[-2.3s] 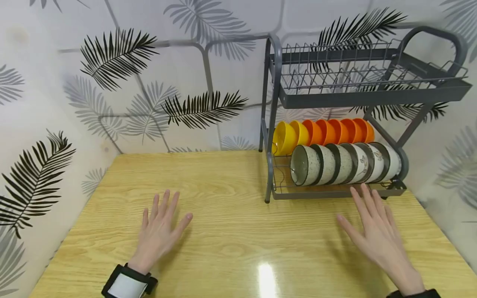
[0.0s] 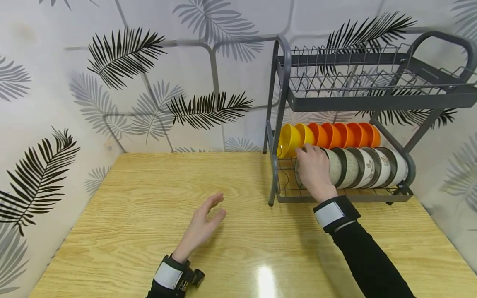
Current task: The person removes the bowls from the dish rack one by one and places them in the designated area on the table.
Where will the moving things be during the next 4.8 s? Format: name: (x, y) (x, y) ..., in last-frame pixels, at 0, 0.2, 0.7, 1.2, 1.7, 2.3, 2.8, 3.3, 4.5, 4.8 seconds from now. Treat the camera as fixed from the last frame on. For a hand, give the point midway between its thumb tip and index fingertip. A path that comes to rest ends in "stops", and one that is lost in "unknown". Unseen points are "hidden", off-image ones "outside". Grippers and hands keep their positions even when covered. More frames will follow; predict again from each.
gray-green ceramic bowl with blue fish: (308, 168) (308, 168) (307, 168) (310, 164) (305, 158) (300, 184) (273, 219) (264, 223) (218, 188) (218, 181)
left hand: (227, 198) (227, 198) (227, 198) (227, 199) (227, 198) (248, 203) (264, 235) (254, 238) (224, 203) (227, 194)
right hand: (295, 155) (296, 156) (298, 155) (301, 151) (306, 143) (300, 162) (267, 189) (265, 191) (278, 187) (291, 179)

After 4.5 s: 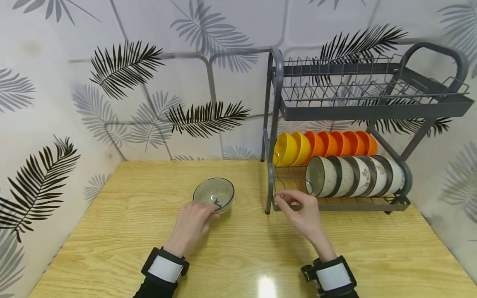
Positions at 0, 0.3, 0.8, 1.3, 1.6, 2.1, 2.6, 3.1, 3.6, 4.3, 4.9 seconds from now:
gray-green ceramic bowl with blue fish: (214, 195) (215, 188) (218, 178) (220, 173) stops
left hand: (220, 210) (223, 201) (226, 190) (227, 183) (228, 181) (239, 184) (238, 186) (236, 186) stops
right hand: (274, 194) (286, 187) (295, 182) (296, 182) (297, 182) (305, 179) (314, 176) (313, 176) (313, 168) (311, 162) (310, 157)

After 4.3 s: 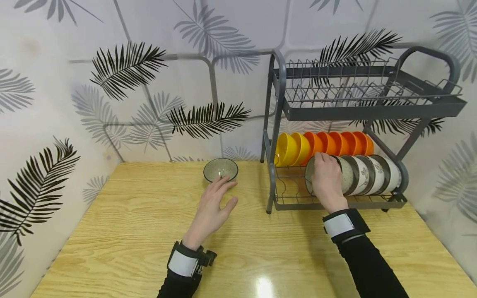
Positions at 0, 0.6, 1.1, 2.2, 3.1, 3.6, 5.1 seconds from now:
gray-green ceramic bowl with blue fish: (320, 175) (320, 170) (310, 173) (278, 206) (271, 204) (264, 208) (219, 167)
left hand: (239, 187) (236, 186) (236, 186) (278, 219) (264, 196) (247, 194) (210, 169)
right hand: (310, 162) (310, 157) (321, 158) (276, 186) (281, 184) (275, 186) (281, 179)

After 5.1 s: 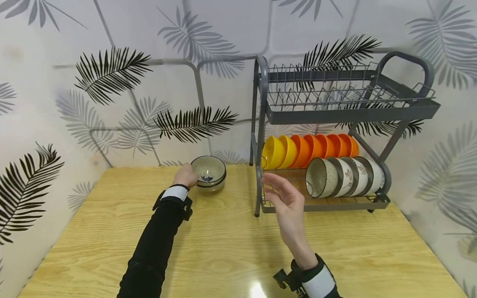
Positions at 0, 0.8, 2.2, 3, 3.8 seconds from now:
left hand: (198, 172) (199, 171) (216, 168) (227, 185) (232, 190)
right hand: (266, 182) (263, 183) (316, 170) (316, 171) (310, 173)

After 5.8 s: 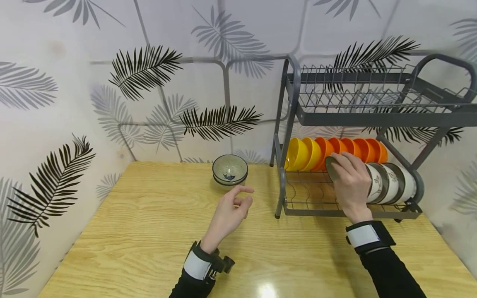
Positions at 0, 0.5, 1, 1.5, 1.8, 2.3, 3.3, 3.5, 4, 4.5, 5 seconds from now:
gray-green ceramic bowl with blue fish: (344, 171) (341, 174) (318, 195) (302, 208) (299, 213) (292, 218) (285, 215) (285, 215) (284, 211) (276, 204) (254, 185)
left hand: (253, 191) (256, 192) (265, 196) (288, 224) (293, 234) (287, 239) (283, 236) (282, 233) (281, 230) (276, 223) (259, 205)
right hand: (330, 161) (348, 164) (322, 179) (300, 187) (293, 190) (286, 194) (282, 188) (285, 187) (285, 185) (289, 177) (292, 178)

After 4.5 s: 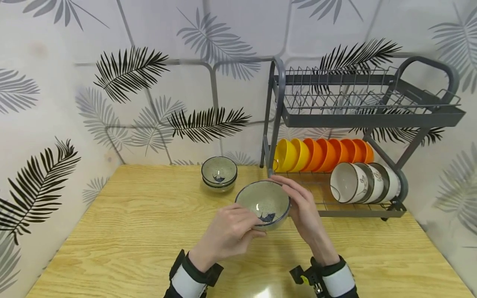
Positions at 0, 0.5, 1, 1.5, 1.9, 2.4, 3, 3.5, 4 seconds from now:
gray-green ceramic bowl with blue fish: (262, 205) (241, 187) (220, 168) stops
left hand: (263, 224) (246, 206) (231, 182) (232, 176) (229, 179) (229, 179) (227, 179) (232, 182) (245, 189)
right hand: (276, 178) (279, 179) (279, 180) (279, 180) (277, 181) (277, 182) (276, 183) (280, 182) (299, 177)

